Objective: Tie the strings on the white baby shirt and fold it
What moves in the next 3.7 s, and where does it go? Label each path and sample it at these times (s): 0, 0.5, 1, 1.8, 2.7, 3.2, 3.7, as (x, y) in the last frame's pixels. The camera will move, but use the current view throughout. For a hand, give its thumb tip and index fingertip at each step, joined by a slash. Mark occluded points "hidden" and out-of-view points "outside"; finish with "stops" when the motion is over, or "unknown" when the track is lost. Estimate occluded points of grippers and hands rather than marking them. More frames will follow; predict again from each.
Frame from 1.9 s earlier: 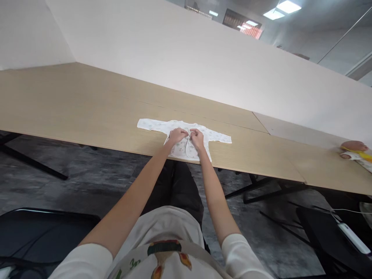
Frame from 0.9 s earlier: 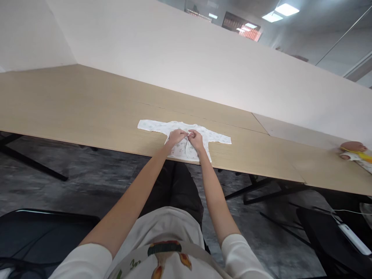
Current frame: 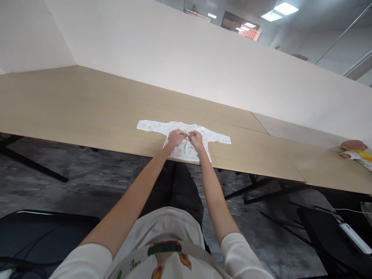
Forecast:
left hand: (187, 135)/(187, 136) (184, 136)/(185, 135) (183, 139)/(184, 140) (186, 144)/(188, 144) stops
right hand: (189, 136)/(188, 134) (191, 137)/(188, 135) (188, 138)/(187, 137) (187, 142)/(188, 140) stops

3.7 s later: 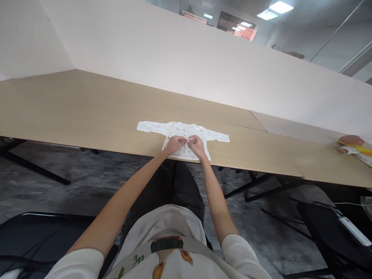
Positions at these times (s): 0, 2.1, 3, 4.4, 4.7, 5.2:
white patterned baby shirt: (187, 142) (183, 135) stops
left hand: (186, 142)/(188, 142) (153, 130)/(149, 131) (134, 124)/(134, 132) (136, 134)/(133, 135) (137, 134)/(133, 135) (166, 121)/(164, 124)
right hand: (188, 143)/(189, 138) (213, 137)/(215, 138) (231, 148)/(231, 150) (186, 134)/(187, 128) (177, 140)/(179, 134) (141, 220)/(139, 221)

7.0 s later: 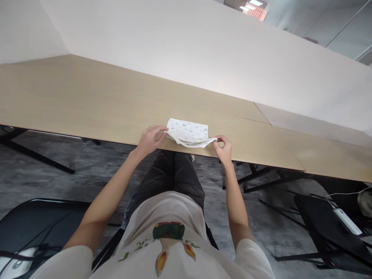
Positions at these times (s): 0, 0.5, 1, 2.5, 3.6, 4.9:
white patterned baby shirt: (188, 133) (188, 132) (189, 131) (189, 132) (192, 119) (184, 135)
left hand: (167, 133)/(168, 130) (170, 122)/(171, 121) unknown
right hand: (215, 140)/(213, 139) (209, 129)/(208, 131) (220, 132)/(218, 131) (211, 129)/(210, 129) (220, 99)/(224, 103) (202, 121)/(199, 120)

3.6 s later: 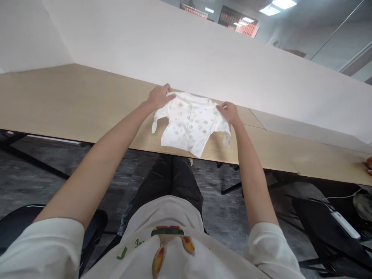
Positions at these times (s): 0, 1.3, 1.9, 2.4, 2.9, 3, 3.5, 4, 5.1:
white patterned baby shirt: (190, 124) (182, 140) stops
left hand: (177, 97)/(171, 94) (171, 121)/(172, 123) (182, 125)/(183, 127) (185, 125)/(185, 127) (184, 129)/(184, 131) (183, 132)/(184, 133) (183, 132)/(183, 133) (182, 131)/(183, 131) (183, 139)/(182, 141)
right hand: (216, 106)/(220, 110) (200, 126)/(197, 125) (186, 126)/(184, 126) (188, 126)/(186, 123) unknown

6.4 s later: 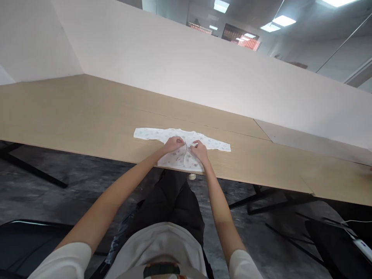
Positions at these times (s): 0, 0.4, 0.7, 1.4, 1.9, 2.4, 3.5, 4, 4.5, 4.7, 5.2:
left hand: (183, 143)/(183, 143) (184, 134)/(186, 135) (185, 137)/(188, 137) (185, 136)/(187, 134) (186, 135)/(188, 133) (183, 137)/(184, 135) (186, 141)/(188, 142) (186, 141)/(187, 138) stops
right hand: (191, 146)/(192, 143) (187, 138)/(187, 138) (191, 138)/(189, 137) (190, 137)/(187, 138) (189, 138)/(188, 138) (190, 138)/(187, 138) (190, 141)/(189, 138) unknown

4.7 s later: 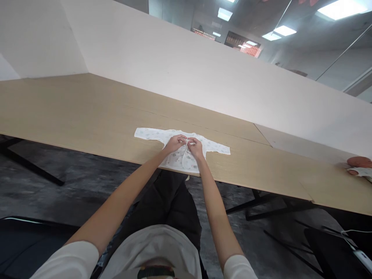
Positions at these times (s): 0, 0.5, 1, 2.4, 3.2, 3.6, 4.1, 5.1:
left hand: (187, 142)/(187, 140) (187, 143)/(187, 139) (183, 144)/(185, 143) (185, 152)/(185, 151) (185, 152)/(186, 149) (185, 152)/(185, 150) (184, 152)/(185, 150) (156, 131)/(154, 131)
right hand: (188, 144)/(187, 140) (188, 145)/(186, 141) (188, 146)/(186, 146) (189, 151)/(188, 146) (188, 154)/(186, 148) (186, 154)/(184, 149) (188, 154)/(187, 149) (214, 143)/(215, 145)

